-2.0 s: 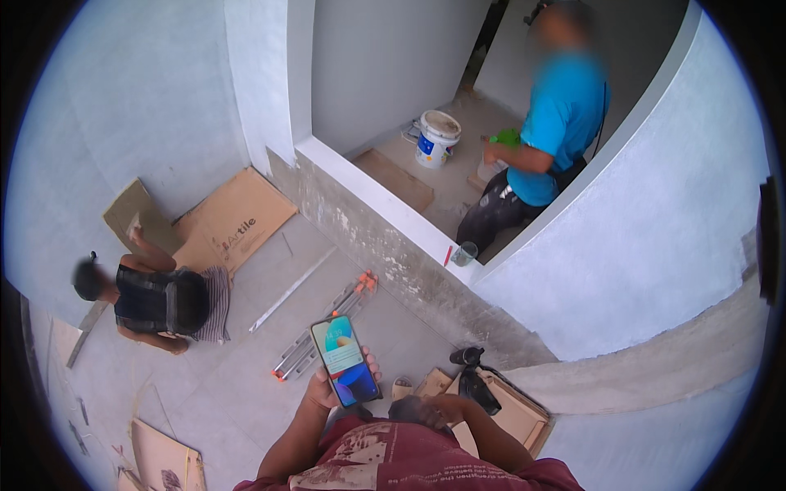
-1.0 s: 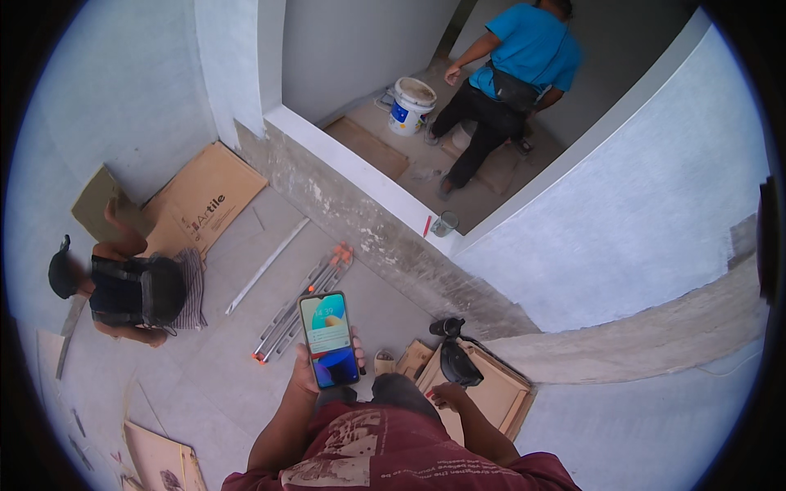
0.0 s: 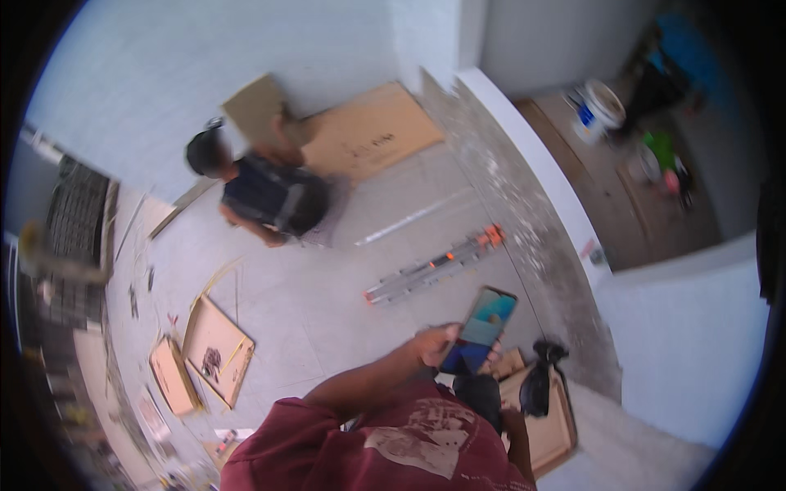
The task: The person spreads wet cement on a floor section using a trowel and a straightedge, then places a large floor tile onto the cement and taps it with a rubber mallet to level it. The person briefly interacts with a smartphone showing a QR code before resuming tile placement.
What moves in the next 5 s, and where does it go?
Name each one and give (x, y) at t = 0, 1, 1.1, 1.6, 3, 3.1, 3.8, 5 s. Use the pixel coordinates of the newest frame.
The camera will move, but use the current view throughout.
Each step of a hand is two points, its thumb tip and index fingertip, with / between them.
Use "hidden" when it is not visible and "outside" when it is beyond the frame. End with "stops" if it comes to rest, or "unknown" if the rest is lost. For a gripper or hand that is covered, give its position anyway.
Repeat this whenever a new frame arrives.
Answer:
smartphone: (480, 331) (456, 418) (455, 417) (465, 402) hidden hidden hidden hidden
small red lighter: hidden (497, 405) (497, 405) (528, 400) hidden hidden hidden hidden
left hand: (451, 331)/(496, 333) (461, 414)/(452, 426) (460, 412)/(451, 425) (469, 404)/(460, 407) (347, 401)/(341, 392) (332, 395)/(325, 386) (252, 348)/(255, 355) (166, 285)/(170, 293)
right hand: (496, 420)/(497, 416) (509, 414)/(508, 418) (500, 411)/(498, 417) (521, 408)/(524, 413) (483, 338)/(484, 341) (476, 332)/(478, 335) (328, 225)/(336, 229) (221, 114)/(225, 121)

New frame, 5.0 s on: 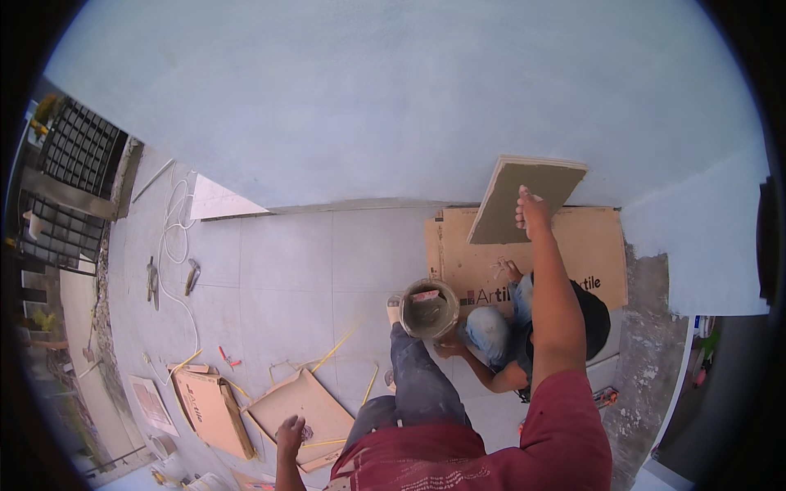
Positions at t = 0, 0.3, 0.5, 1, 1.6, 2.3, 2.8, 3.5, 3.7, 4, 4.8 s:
large grey floor tile: (521, 199) (516, 203) (518, 205) (528, 219) (526, 239) (331, 286) (221, 273) (150, 269) (140, 257) (127, 224) (114, 167)
left hand: (302, 418)/(296, 417) (288, 447)/(285, 450) (277, 436)/(271, 435) (292, 401)/(282, 401) (281, 394)/(275, 397) (254, 340)/(257, 344) (233, 323)/(243, 336) (147, 345)/(155, 361) (136, 334)/(144, 346) (116, 297)/(120, 305) (94, 208)/(96, 217)
right hand: (521, 183)/(519, 200) (532, 170)/(529, 189) (534, 172)/(533, 192) (540, 197)/(545, 206) (547, 231)/(548, 241) (344, 269)/(352, 283) (135, 251)/(138, 254) (121, 203)/(130, 203) (117, 199)/(124, 197) (110, 173)/(117, 173) (122, 120)/(126, 114)

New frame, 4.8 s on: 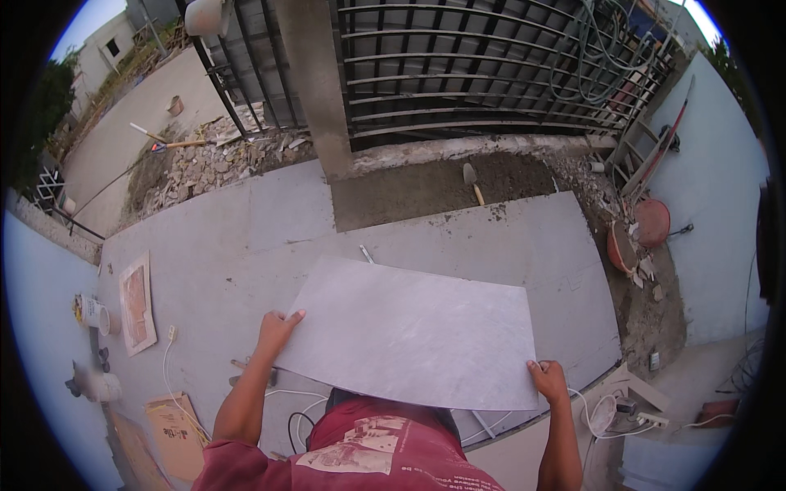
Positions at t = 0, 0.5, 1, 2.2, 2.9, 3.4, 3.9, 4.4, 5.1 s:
large grey floor tile: (415, 335) (438, 245) (429, 204) (381, 201) stops
left hand: (301, 316)/(287, 323) (365, 235)/(346, 250) (369, 201)/(352, 219) (340, 213)/(332, 221) (344, 214)/(336, 221) (342, 214)/(338, 219) (348, 217)/(338, 220) (341, 220)/(330, 219) (346, 237)/(334, 228)
right hand: (530, 363)/(539, 379) (541, 251)/(552, 270) (517, 196)/(530, 210) (441, 193)/(450, 201) (444, 195)/(452, 200) (441, 196)/(452, 202) (439, 197)/(451, 202) (433, 195)/(441, 190) (448, 203)/(457, 205)

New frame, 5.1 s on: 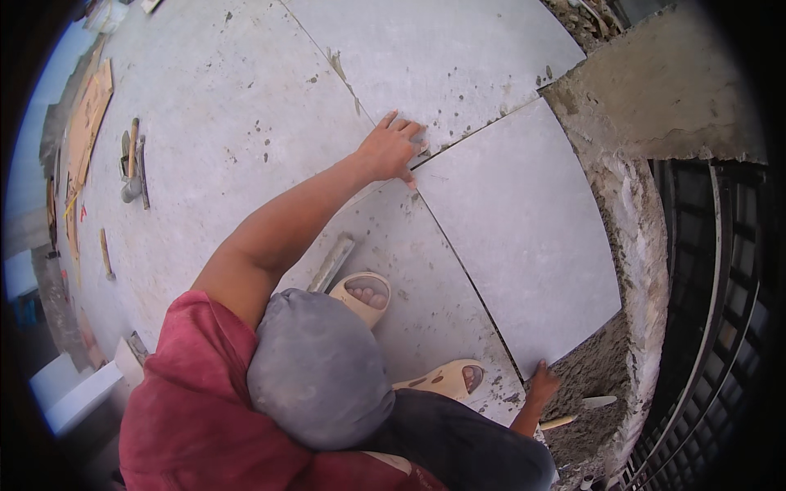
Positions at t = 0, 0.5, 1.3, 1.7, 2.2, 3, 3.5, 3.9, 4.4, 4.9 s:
large grey floor tile: (524, 233) (525, 229) (521, 235) (536, 244) (519, 235) stops
rubber mallet with wooden handle: (131, 169) (131, 169) (131, 169) (131, 169) (131, 169) (131, 169) (131, 169) (131, 169) (135, 170) (143, 157)
left hand: (408, 186)/(422, 145) (457, 249)/(477, 196) (454, 240)/(460, 185) (448, 220)/(462, 170) (334, 171)/(310, 141) (228, 266)/(210, 274) (206, 250)/(191, 274) (216, 240)/(201, 271) (217, 242)/(201, 272) (214, 255)/(198, 280)
right hand: (542, 361)/(539, 373) (541, 357)/(537, 372) (528, 364)/(529, 380) (524, 359)/(523, 376) (472, 411)/(476, 410) (562, 311)/(571, 281) (264, 151)/(265, 127) (150, 188)/(150, 168) (145, 192)/(133, 178) (135, 196)/(136, 164)

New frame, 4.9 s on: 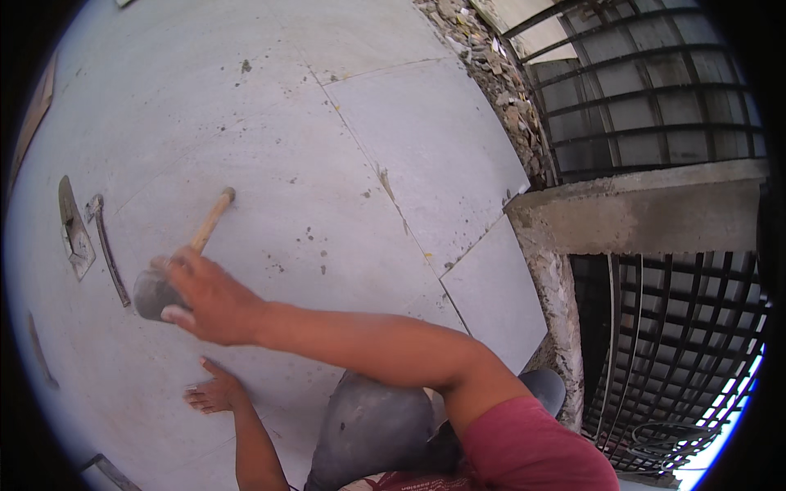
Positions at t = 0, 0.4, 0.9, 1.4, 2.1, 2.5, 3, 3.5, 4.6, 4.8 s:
rubber mallet with wooden handle: (185, 261) (542, 278) (569, 357) (544, 394) (540, 370) (560, 325) (521, 279) (520, 271) (536, 322) (560, 312)
left hand: (202, 362)/(184, 392) (178, 354)/(164, 385) (413, 283)/(409, 243) (478, 321)/(485, 274) (481, 324)/(486, 276) (486, 326)/(489, 280) (486, 311)/(489, 283) (486, 315)/(489, 293) (479, 294)/(471, 265) (479, 294)/(472, 265)
right hand: (172, 321)/(159, 267) (594, 273)/(570, 253) (602, 347)/(577, 332) (555, 390)/(547, 382) (539, 370)/(532, 365) (553, 339)/(550, 332) (521, 298)/(514, 301) (523, 285)/(515, 294) (536, 342)/(535, 349) (548, 336)/(546, 343)

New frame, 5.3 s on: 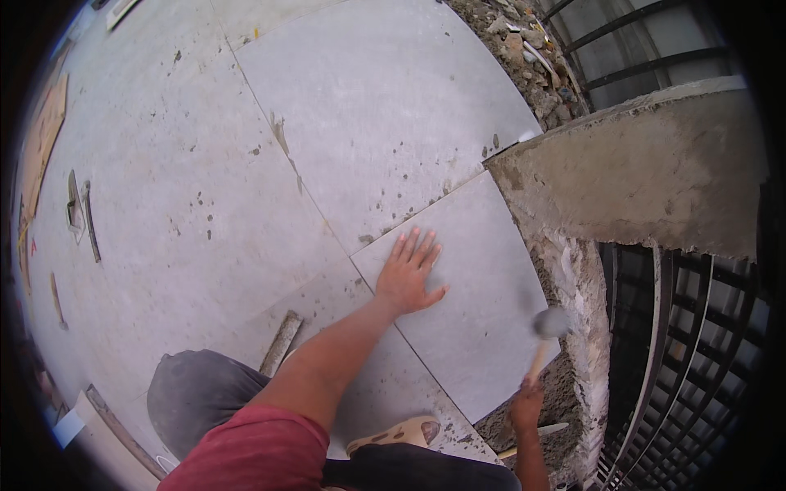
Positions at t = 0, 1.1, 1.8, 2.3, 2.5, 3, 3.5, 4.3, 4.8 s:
rubber mallet with wooden handle: (540, 354) (567, 284) (538, 340) (606, 326) (484, 297) (454, 301) (467, 288) (580, 295) (487, 298)
left hand: (444, 286)/(437, 245) (433, 272)/(421, 233) (421, 314)/(394, 267) (422, 336)/(389, 290) (427, 337)/(396, 289) (425, 338)/(394, 290) (421, 340)/(387, 292) unknown
right hand: (534, 375)/(528, 383) (561, 326)/(539, 330) (516, 362)/(492, 369) (563, 370)/(547, 362) (474, 336)/(472, 334) (464, 338)/(466, 337) (477, 336)/(473, 347) (538, 339)/(498, 345) (473, 334)/(457, 355)

